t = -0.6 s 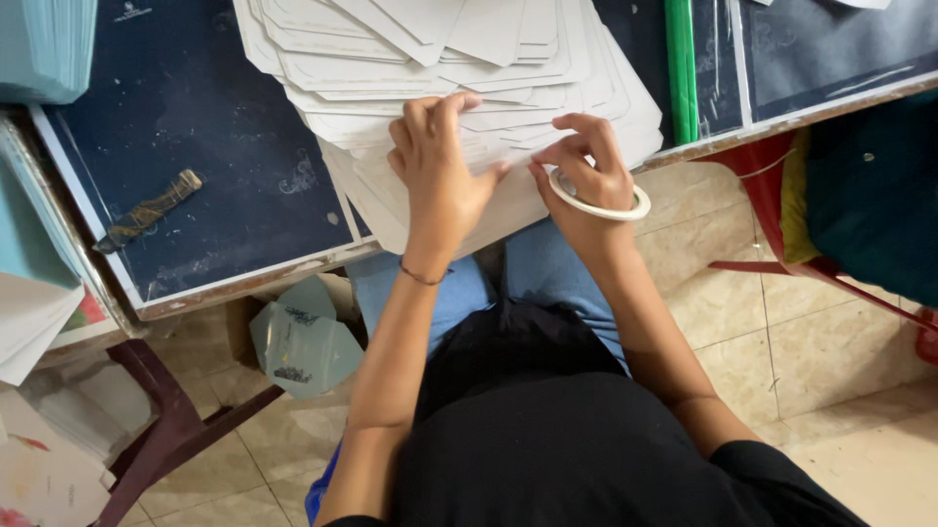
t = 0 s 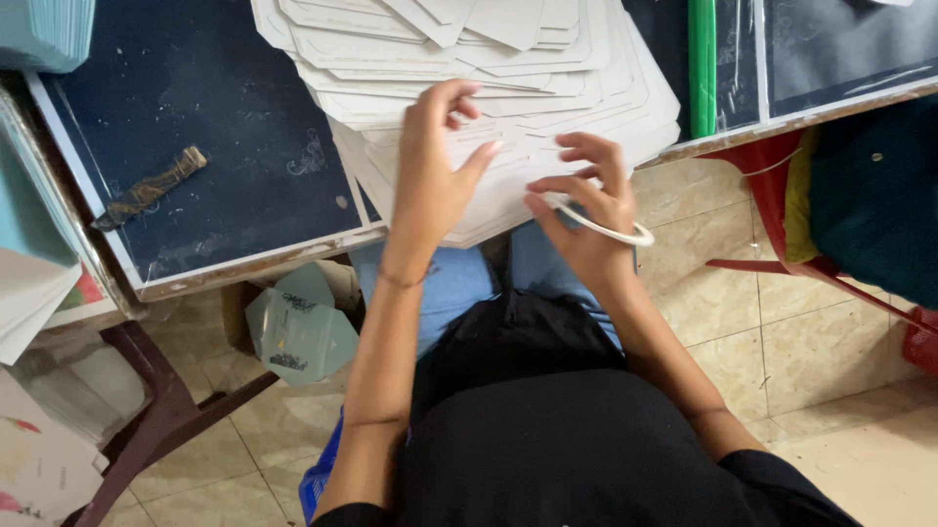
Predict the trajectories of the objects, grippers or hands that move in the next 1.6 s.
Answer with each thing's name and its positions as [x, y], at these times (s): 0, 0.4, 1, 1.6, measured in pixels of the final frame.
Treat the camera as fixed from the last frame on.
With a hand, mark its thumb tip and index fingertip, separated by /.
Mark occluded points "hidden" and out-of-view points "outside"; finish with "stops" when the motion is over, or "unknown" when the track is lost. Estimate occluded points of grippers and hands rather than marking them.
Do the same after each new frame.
white tape roll: [602, 221] [549, 235] [635, 189] [614, 180]
white paper envelope blank: [510, 187] [510, 187] [510, 187] [518, 140]
left hand: [498, 157]/[476, 100] [467, 235]/[425, 169] [512, 211]/[478, 143] [436, 151]/[475, 122]
right hand: [529, 200]/[531, 198] [478, 224]/[485, 224] [566, 177]/[584, 180] [548, 154]/[560, 155]

